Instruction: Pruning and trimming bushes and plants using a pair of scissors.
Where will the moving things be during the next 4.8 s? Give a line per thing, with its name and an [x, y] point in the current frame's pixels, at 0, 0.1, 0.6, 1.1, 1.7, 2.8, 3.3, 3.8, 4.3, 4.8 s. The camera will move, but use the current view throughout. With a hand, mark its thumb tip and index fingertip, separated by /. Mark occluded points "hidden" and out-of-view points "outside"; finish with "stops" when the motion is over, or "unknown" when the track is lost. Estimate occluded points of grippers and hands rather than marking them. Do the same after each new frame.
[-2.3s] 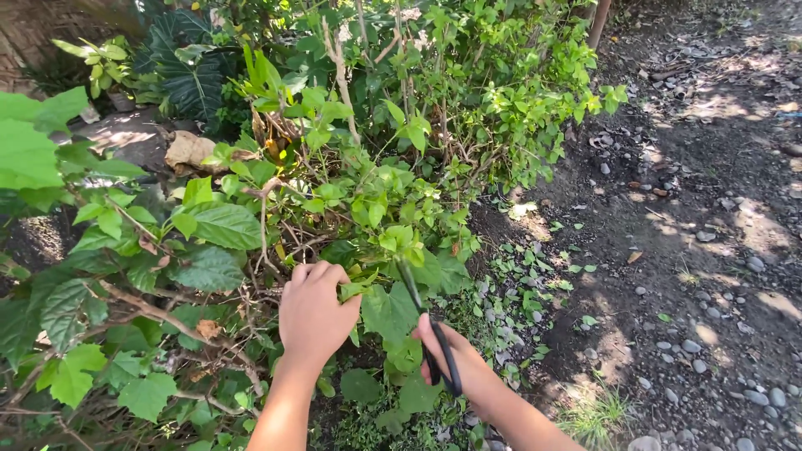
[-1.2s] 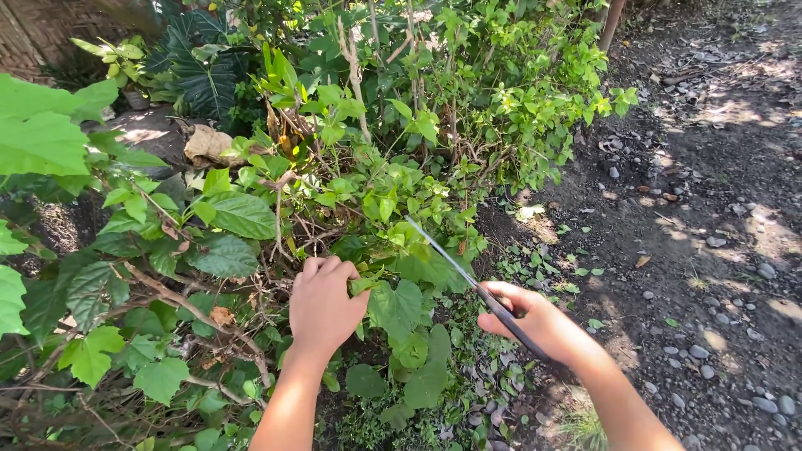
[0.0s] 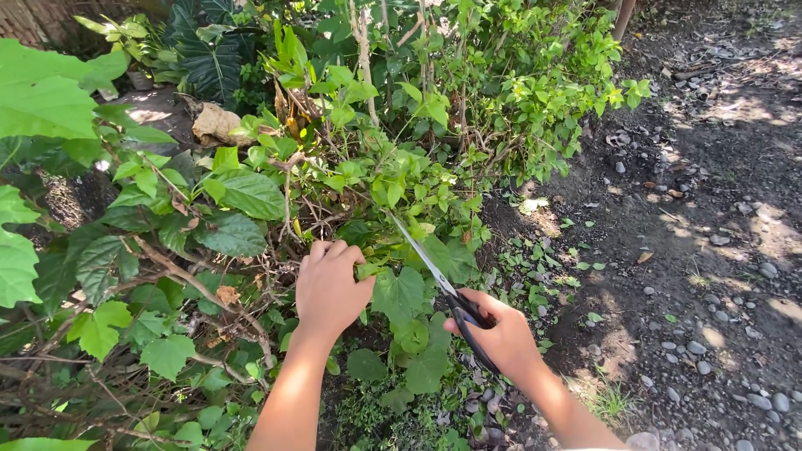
black-handled scissors: [449, 291] [447, 291] [449, 296] [440, 283] [439, 289] [428, 274] [416, 256] [410, 240] [452, 294] [443, 261]
left hand: [371, 281]/[360, 266] [371, 281]/[360, 267] [373, 280]/[362, 268] [374, 282]/[362, 269] [375, 282]/[363, 268] [377, 282]/[365, 267] [377, 284]/[366, 268] [373, 285]/[363, 269] [351, 286]/[344, 243] [316, 310]/[327, 261]
right hand: [446, 325]/[460, 297] [444, 326]/[458, 295] [447, 326]/[457, 297] [432, 309]/[443, 284] [434, 327]/[443, 296] [420, 311]/[435, 280] [405, 288]/[430, 267] [404, 270]/[425, 250] [455, 314]/[468, 324] [442, 283]/[454, 261]

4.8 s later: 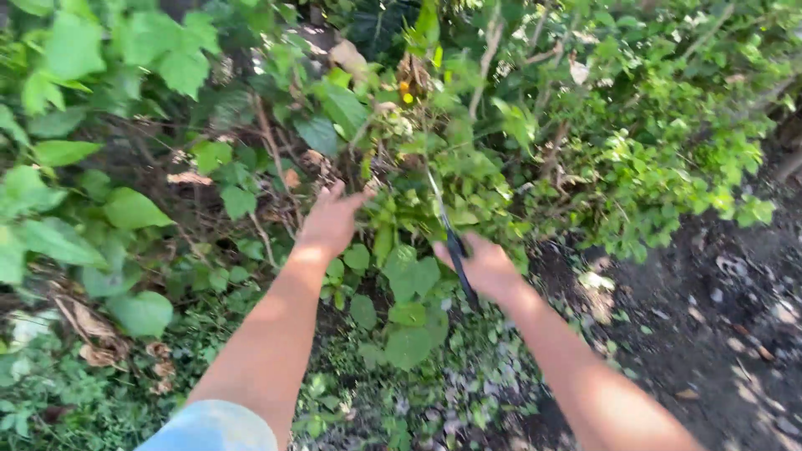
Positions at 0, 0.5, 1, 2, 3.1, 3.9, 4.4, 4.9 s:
black-handled scissors: [450, 236] [344, 351] [356, 283] [350, 177] [281, 203] [260, 178] [266, 179] [284, 193]
left hand: [345, 221]/[372, 194] [370, 208]/[383, 194] [407, 160]/[423, 154] [358, 140]/[365, 141] [284, 139]/[289, 112] [280, 119]/[282, 120] stops
right hand: [437, 247]/[462, 245] [342, 356]/[326, 379] [382, 285]/[323, 271] [338, 214]/[360, 184] [286, 210]/[258, 217] [278, 173]/[242, 189] [277, 179]/[253, 198] [290, 199]/[269, 213]

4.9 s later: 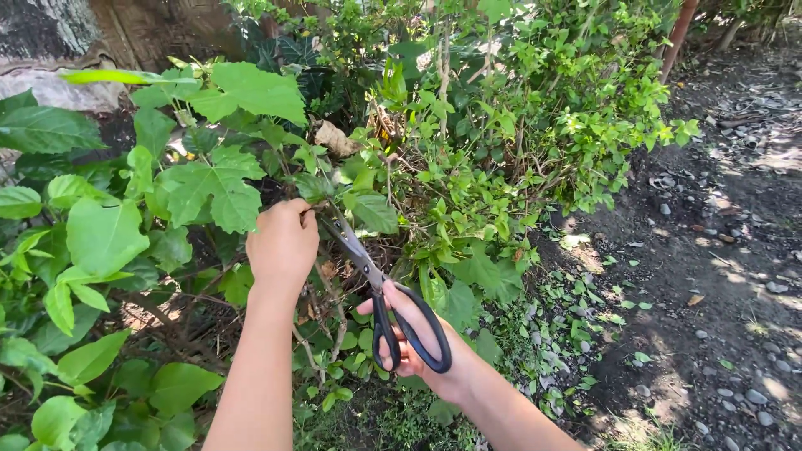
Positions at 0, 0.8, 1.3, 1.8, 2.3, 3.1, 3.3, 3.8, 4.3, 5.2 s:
black-handled scissors: [377, 281] [395, 280] [398, 283] [433, 281] [398, 292] [388, 245] [379, 242] [353, 253] [382, 277] [335, 253]
left hand: [309, 214]/[309, 214] [340, 251]/[329, 254] [351, 247]/[345, 243] [327, 222]/[311, 196] [263, 208]/[275, 200] [308, 246]/[307, 230] [304, 245]/[301, 235] [294, 242]/[293, 235] [286, 232]/[279, 222] [295, 238]/[287, 222]
right hand: [394, 283]/[365, 308] [419, 269]/[385, 310] [411, 281]/[386, 310] [436, 291]/[420, 293] [395, 314]/[396, 301] [396, 258]/[395, 260] [389, 245]/[393, 264] [356, 264]/[362, 276] [394, 282]/[385, 302] [352, 241]/[320, 276]

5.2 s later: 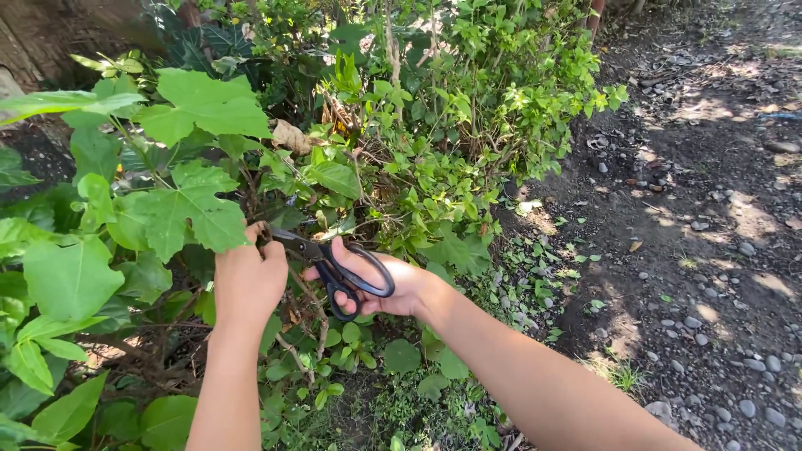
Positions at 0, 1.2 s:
black-handled scissors: [318, 253] [356, 273]
left hand: [271, 244]/[259, 229] [287, 216]/[277, 203]
right hand: [335, 239]/[305, 279] [385, 277]/[346, 296]

